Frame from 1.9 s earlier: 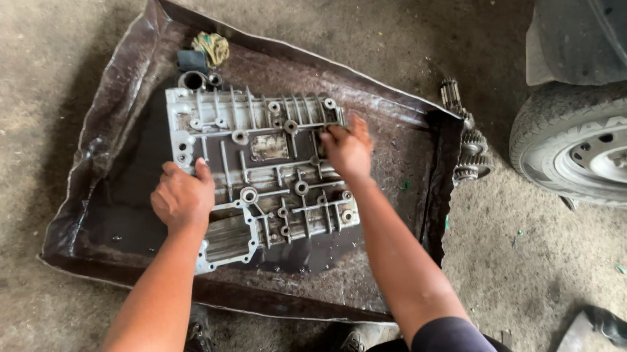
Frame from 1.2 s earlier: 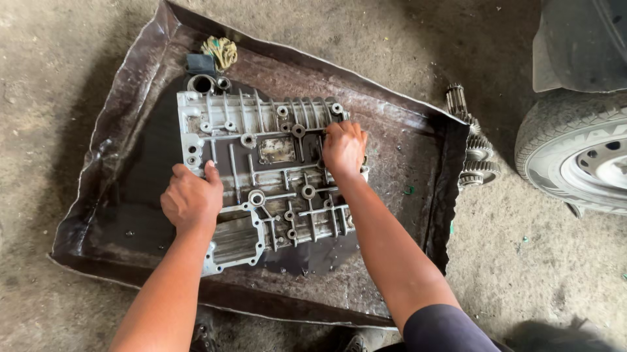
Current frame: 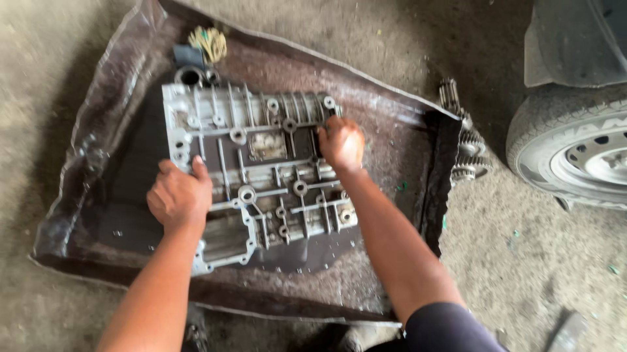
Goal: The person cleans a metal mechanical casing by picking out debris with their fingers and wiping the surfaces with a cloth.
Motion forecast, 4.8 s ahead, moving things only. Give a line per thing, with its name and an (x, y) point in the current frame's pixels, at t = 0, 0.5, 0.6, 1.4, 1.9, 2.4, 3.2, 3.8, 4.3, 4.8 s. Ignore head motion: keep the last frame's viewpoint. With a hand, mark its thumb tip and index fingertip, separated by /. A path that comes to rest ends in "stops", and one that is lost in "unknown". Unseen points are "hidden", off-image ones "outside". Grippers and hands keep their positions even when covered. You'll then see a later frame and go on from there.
dirty yellowish-green cloth: hidden hidden (318, 141) (317, 138) (317, 135) (355, 157) (337, 152) (324, 149) (334, 146) (330, 147)
right hand: (320, 132)/(324, 127) (320, 137)/(323, 132) (318, 136)/(323, 131) (319, 140)/(321, 136) (319, 134)/(320, 131) (317, 137)/(319, 132) (319, 135)/(322, 132) (325, 149)/(329, 143) (333, 147)/(337, 140) (335, 152)/(332, 144)

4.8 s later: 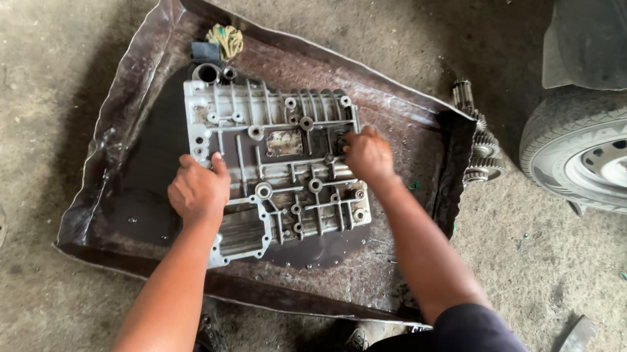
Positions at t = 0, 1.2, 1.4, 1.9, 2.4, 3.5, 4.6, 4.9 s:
ribbed silver metal casing: (273, 172) (270, 170) (271, 170) (263, 167) (273, 178) (310, 237) (276, 152) (272, 147)
dirty yellowish-green cloth: (345, 144) hidden hidden (359, 152) (356, 164) stops
left hand: (217, 155)/(195, 170) (216, 153)/(193, 167) (217, 153)/(193, 166) (213, 152)/(187, 164) (274, 200)/(260, 182) (300, 274)/(286, 248) (284, 191)/(260, 203) (284, 187)/(259, 198)
right hand: (350, 148)/(347, 141) (349, 140)/(345, 144) (337, 139)/(333, 138) (330, 171)/(335, 143) (350, 212)/(356, 198) (344, 299)/(346, 276) (367, 167)/(373, 171) (366, 133)/(370, 143)

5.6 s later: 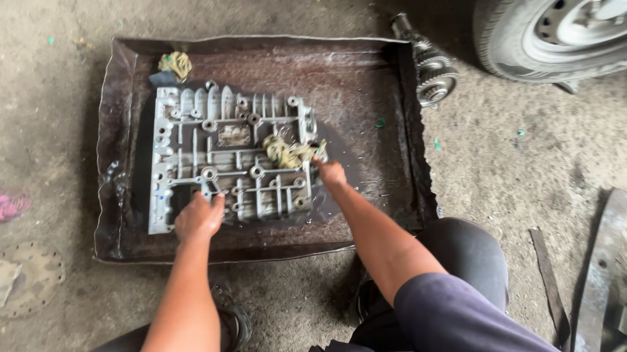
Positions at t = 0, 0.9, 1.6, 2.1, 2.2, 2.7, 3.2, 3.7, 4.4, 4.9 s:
ribbed silver metal casing: (231, 159) (218, 166) (218, 166) (219, 167) (220, 165) (219, 166) (213, 166) stops
dirty yellowish-green cloth: (291, 153) (263, 156) (274, 140) (272, 140) (269, 145) (296, 136) hidden hidden (307, 153) (297, 144)
left hand: (221, 193)/(203, 202) (232, 176)/(201, 166) (234, 179)/(208, 171) stops
right hand: (314, 158)/(323, 169) (267, 170)/(268, 143) (281, 145)/(278, 141) (279, 152)/(278, 149) (280, 160)/(280, 159) (299, 130)/(306, 137) (278, 146)/(278, 138) (275, 142)/(279, 135) (264, 139)/(276, 134) (271, 141)/(282, 134)

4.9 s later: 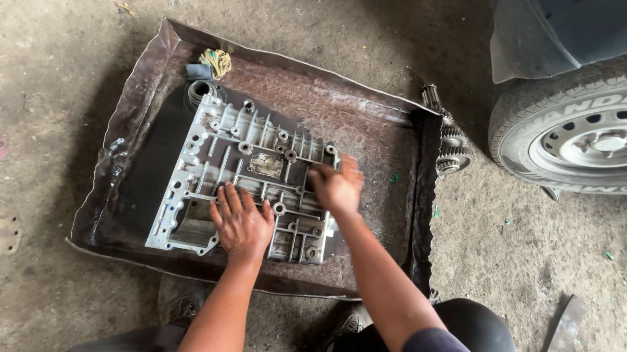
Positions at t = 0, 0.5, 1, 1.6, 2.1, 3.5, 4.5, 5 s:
dirty yellowish-green cloth: (338, 185) (330, 173) (329, 170) hidden hidden hidden (324, 180) (325, 180)
right hand: (310, 172)/(319, 166) (318, 176)/(329, 168) (308, 174)/(324, 167) (309, 171)/(319, 167) (327, 175)/(325, 168) (322, 170)/(323, 171) (332, 183)/(326, 179) (330, 185)/(329, 186)

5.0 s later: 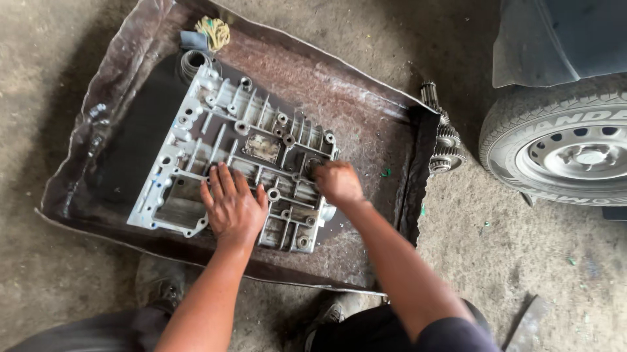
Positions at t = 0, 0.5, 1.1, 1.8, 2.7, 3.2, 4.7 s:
right hand: (319, 176)/(317, 176) (316, 176)/(313, 178) (307, 176)/(303, 173) (315, 172)/(308, 168) (312, 169)/(311, 165) (312, 171)/(313, 168) (310, 167)/(310, 162)

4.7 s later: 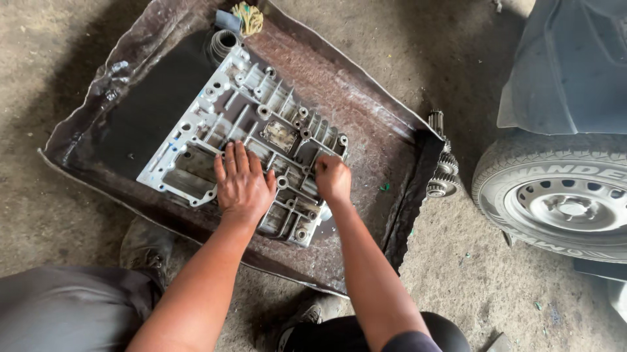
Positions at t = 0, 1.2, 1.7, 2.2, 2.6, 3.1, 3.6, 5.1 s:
ribbed silver metal casing: (254, 150) (254, 149) (254, 149) (252, 150) (253, 148) (256, 146) (255, 149) (309, 189)
dirty yellowish-green cloth: hidden hidden hidden hidden hidden hidden (340, 201) (346, 228)
left hand: (270, 171)/(247, 150) (273, 171)/(249, 150) (271, 172)/(248, 150) (271, 171)/(247, 151) (269, 172)/(246, 150) (271, 171)/(248, 149) (271, 169)/(246, 146) (336, 228)/(334, 220)
right hand: (320, 167)/(320, 162) (322, 166)/(322, 163) (322, 168)/(322, 165) (321, 174)/(320, 171) (327, 175)/(319, 170) (317, 172)/(316, 171) (353, 189)/(353, 183) (352, 218)/(361, 216)

